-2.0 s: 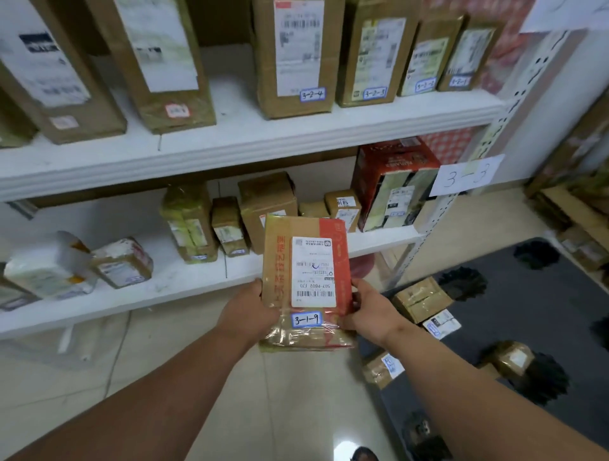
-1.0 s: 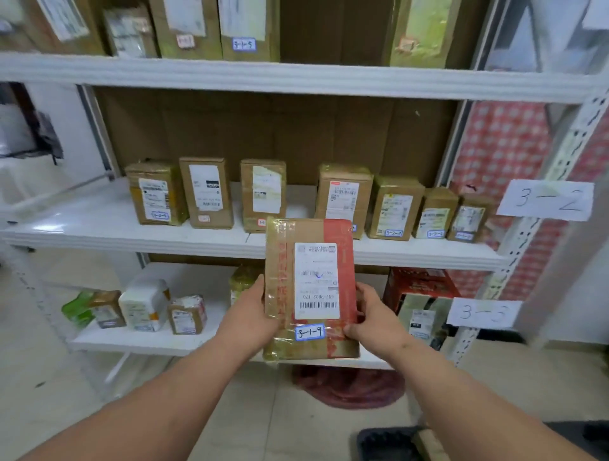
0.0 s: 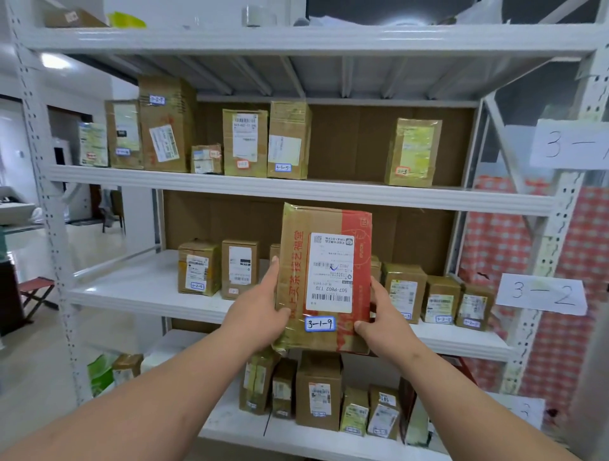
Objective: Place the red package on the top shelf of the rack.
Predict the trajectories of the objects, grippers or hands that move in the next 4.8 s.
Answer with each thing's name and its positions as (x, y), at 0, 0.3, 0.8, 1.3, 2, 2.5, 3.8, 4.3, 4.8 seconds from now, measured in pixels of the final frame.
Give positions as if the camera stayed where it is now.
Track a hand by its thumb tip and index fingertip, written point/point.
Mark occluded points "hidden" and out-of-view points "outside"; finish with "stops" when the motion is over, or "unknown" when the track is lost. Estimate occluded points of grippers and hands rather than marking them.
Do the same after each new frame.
red and brown cardboard package: (324, 279) (311, 283) (240, 237) (182, 203) (179, 146) (171, 143) (86, 109) (97, 116) (96, 118)
left hand: (290, 307)/(276, 250) (286, 298)/(280, 268) (215, 252)/(196, 215) (163, 215)/(151, 194) (164, 156)/(151, 143) (157, 153)/(149, 147) (73, 119)/(61, 108) (82, 126)/(70, 116) (80, 129)/(70, 119)
right hand: (356, 318)/(361, 269) (345, 322)/(349, 276) (265, 279)/(277, 237) (206, 240)/(215, 200) (204, 175)/(212, 142) (197, 168)/(206, 145) (168, 133)/(181, 133) (173, 135)/(192, 135) (173, 135)/(181, 140)

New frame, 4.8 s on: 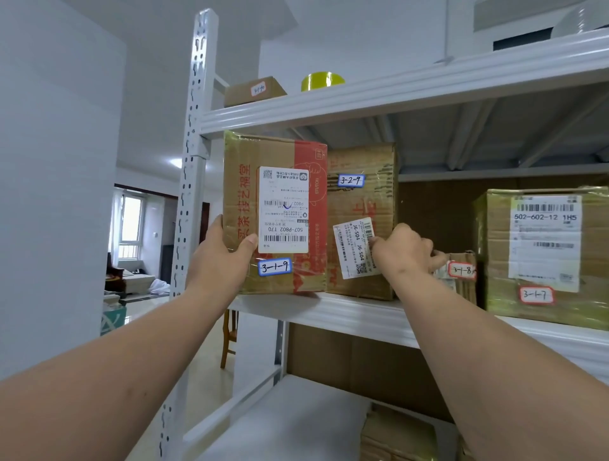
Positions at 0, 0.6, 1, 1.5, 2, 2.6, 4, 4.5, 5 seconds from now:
red and brown cardboard package: (276, 215) (265, 212) (253, 216) (361, 230) (361, 198) (369, 224) (363, 226) stops
tall brown cardboard box labeled 3-2-9: (360, 221) (371, 211) (384, 213) (565, 245) (569, 206) (516, 213) (562, 218) outside outside
left hand: (253, 233)/(239, 218) (235, 234)/(217, 215) (215, 241)/(200, 220) (322, 263)/(294, 231) (326, 221)/(306, 201) (336, 244)/(319, 227) (459, 251)/(437, 226) (537, 356)/(534, 322) outside
right hand: (377, 234)/(387, 242) (393, 233)/(407, 231) (417, 240)/(427, 236) outside outside (560, 238)/(569, 243) outside outside outside

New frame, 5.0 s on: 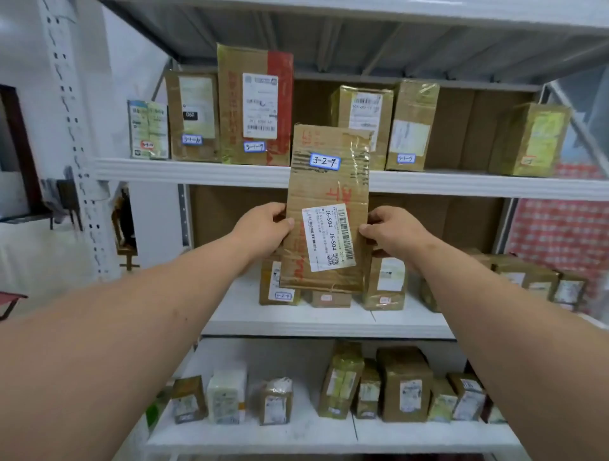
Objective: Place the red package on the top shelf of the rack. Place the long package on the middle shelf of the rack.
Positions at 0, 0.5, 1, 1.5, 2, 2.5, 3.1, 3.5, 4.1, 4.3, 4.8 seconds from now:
tall brown cardboard box labeled 3-2-9: (327, 208) (207, 314) (187, 341) (206, 278) (217, 255) (221, 255) (220, 257) (220, 257) (220, 257) hidden hidden
left hand: (291, 221)/(300, 216) (175, 329)/(190, 306) (160, 355)/(171, 336) (187, 296)/(188, 280) (202, 274)/(209, 257) (207, 279)/(212, 262) (212, 296)/(204, 276) (264, 336)/(257, 309) outside/(475, 452) outside outside
right hand: (359, 227)/(357, 228) (252, 323)/(254, 322) (226, 350)/(226, 351) (234, 296)/(231, 291) (233, 286)/(238, 268) (235, 288)/(244, 264) (231, 301)/(249, 292) (283, 342)/(299, 319) outside outside outside

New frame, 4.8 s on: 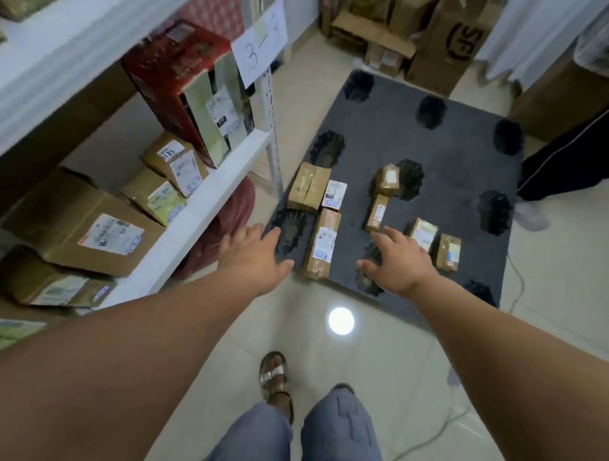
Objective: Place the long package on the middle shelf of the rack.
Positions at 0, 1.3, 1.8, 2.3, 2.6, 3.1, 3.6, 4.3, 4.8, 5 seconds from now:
long narrow cardboard package: (324, 243) (325, 240) (325, 247) (329, 253) (332, 237) (329, 189) (312, 170) (278, 181) (220, 190) (221, 189)
left hand: (294, 256)/(277, 222) (312, 250)/(310, 238) (318, 248)/(318, 247) (323, 244)/(322, 246) (329, 233)/(325, 228) (322, 189)/(331, 179) (306, 168)/(310, 160) (264, 192)/(268, 176) (216, 226)/(134, 145) (226, 235)/(123, 146)
right hand: (356, 259)/(373, 230) (342, 254)/(341, 248) (334, 250)/(332, 247) (343, 248)/(339, 248) (351, 234)/(343, 224) (348, 192)/(341, 183) (328, 176)/(322, 156) (298, 214)/(295, 171) (251, 233)/(222, 150) (257, 224)/(215, 134)

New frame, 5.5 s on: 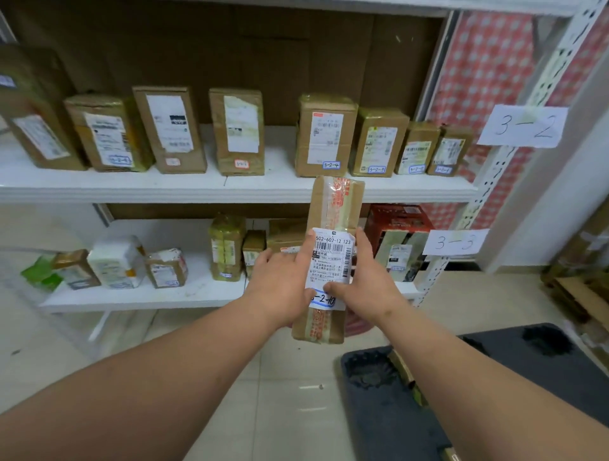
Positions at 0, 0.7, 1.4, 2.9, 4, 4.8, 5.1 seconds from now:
long narrow cardboard package: (328, 259) (112, 230) outside outside outside outside outside
left hand: (316, 283)/(312, 222) (126, 253)/(106, 193) outside outside outside outside outside
right hand: (323, 288)/(349, 223) (143, 249)/(167, 191) (20, 203)/(28, 150) outside outside outside outside

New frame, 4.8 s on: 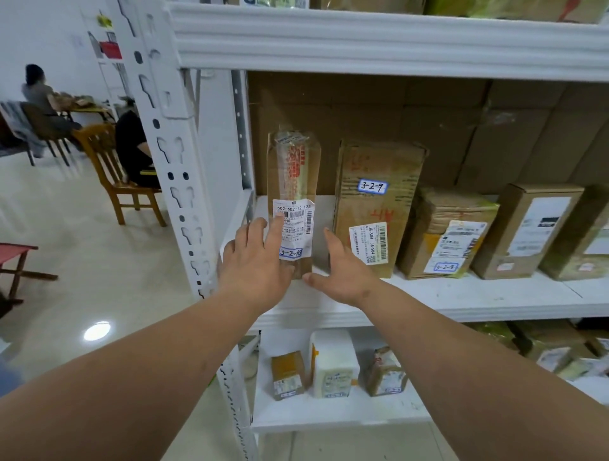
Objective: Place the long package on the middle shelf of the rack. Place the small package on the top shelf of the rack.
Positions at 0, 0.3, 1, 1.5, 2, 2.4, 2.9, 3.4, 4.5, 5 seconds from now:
left hand: (294, 260)/(276, 208) (341, 282)/(330, 226) outside outside outside outside outside outside outside outside
right hand: (302, 277)/(326, 228) (346, 293)/(361, 241) outside outside outside outside outside outside outside outside

